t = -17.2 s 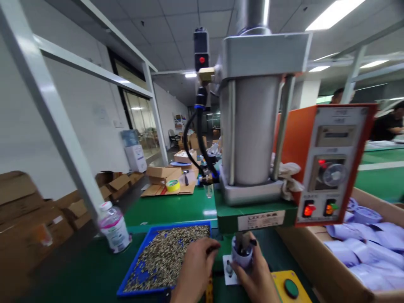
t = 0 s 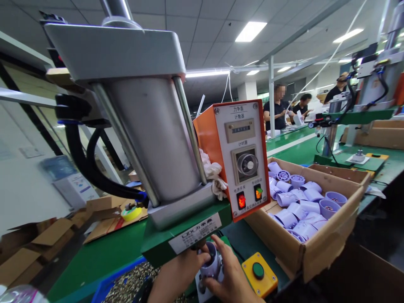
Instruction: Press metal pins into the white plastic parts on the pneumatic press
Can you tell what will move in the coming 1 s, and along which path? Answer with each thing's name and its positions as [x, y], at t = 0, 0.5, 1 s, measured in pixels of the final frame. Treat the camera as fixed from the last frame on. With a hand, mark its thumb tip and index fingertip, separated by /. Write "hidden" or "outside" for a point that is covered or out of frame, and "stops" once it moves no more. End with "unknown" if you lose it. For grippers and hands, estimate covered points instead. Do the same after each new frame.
right hand: [213, 282]/[209, 237] [236, 270]/[230, 252] [268, 298]/[261, 281]

